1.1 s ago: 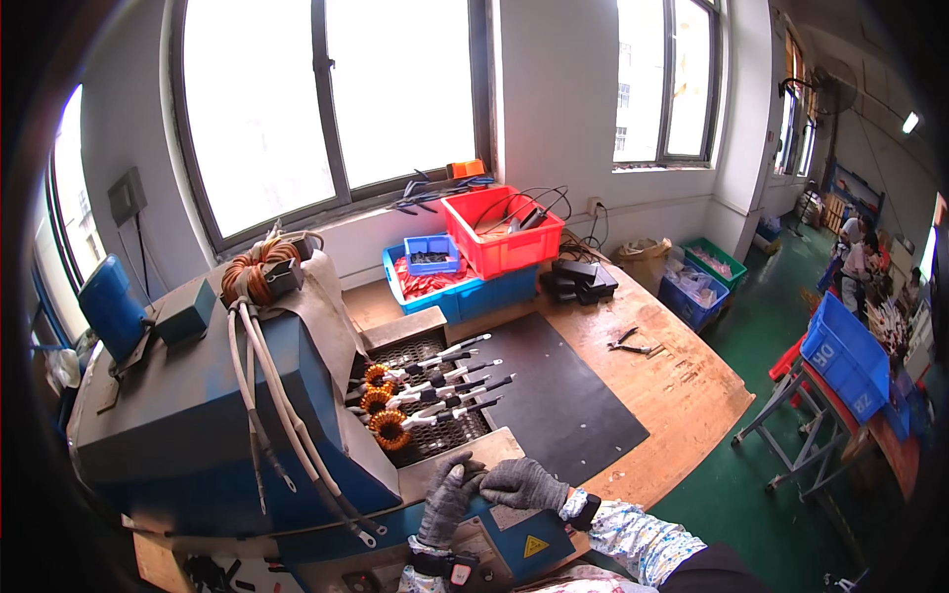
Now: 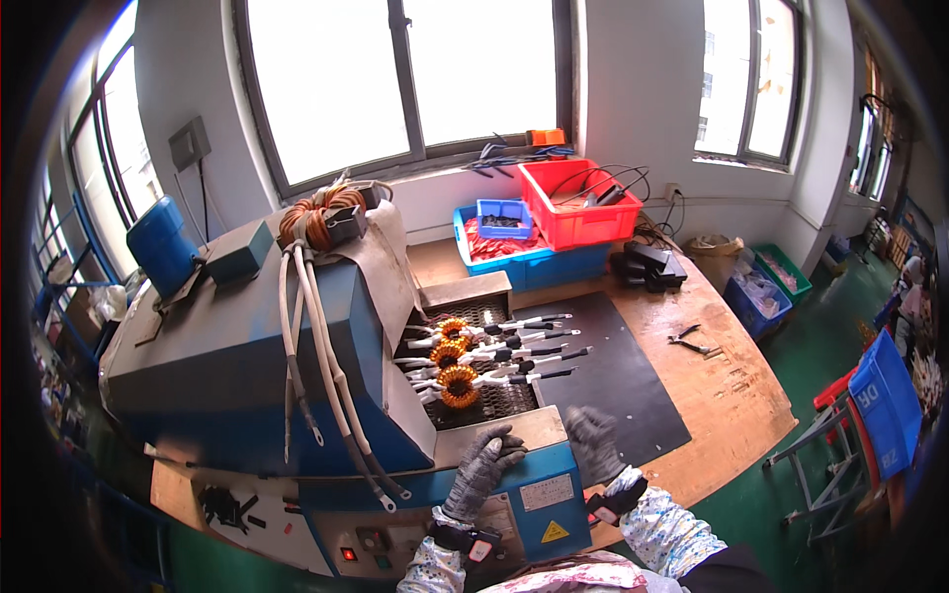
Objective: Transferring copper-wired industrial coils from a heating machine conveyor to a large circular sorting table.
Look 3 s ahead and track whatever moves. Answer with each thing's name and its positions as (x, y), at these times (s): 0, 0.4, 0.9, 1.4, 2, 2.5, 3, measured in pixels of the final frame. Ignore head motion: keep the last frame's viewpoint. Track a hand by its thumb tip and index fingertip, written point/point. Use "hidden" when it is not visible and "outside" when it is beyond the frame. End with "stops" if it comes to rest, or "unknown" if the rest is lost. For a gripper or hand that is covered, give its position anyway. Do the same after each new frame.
bunch of three copper coils with white leads: (457, 357) (457, 357) (475, 348) (625, 303) hidden hidden hidden
left hand: (494, 440)/(508, 428) (432, 413)/(448, 403) (435, 405)/(458, 404) (566, 434)/(594, 432) outside unknown
right hand: (561, 422)/(566, 421) (542, 385)/(535, 381) (547, 313)/(534, 317) (799, 354)/(768, 367) unknown

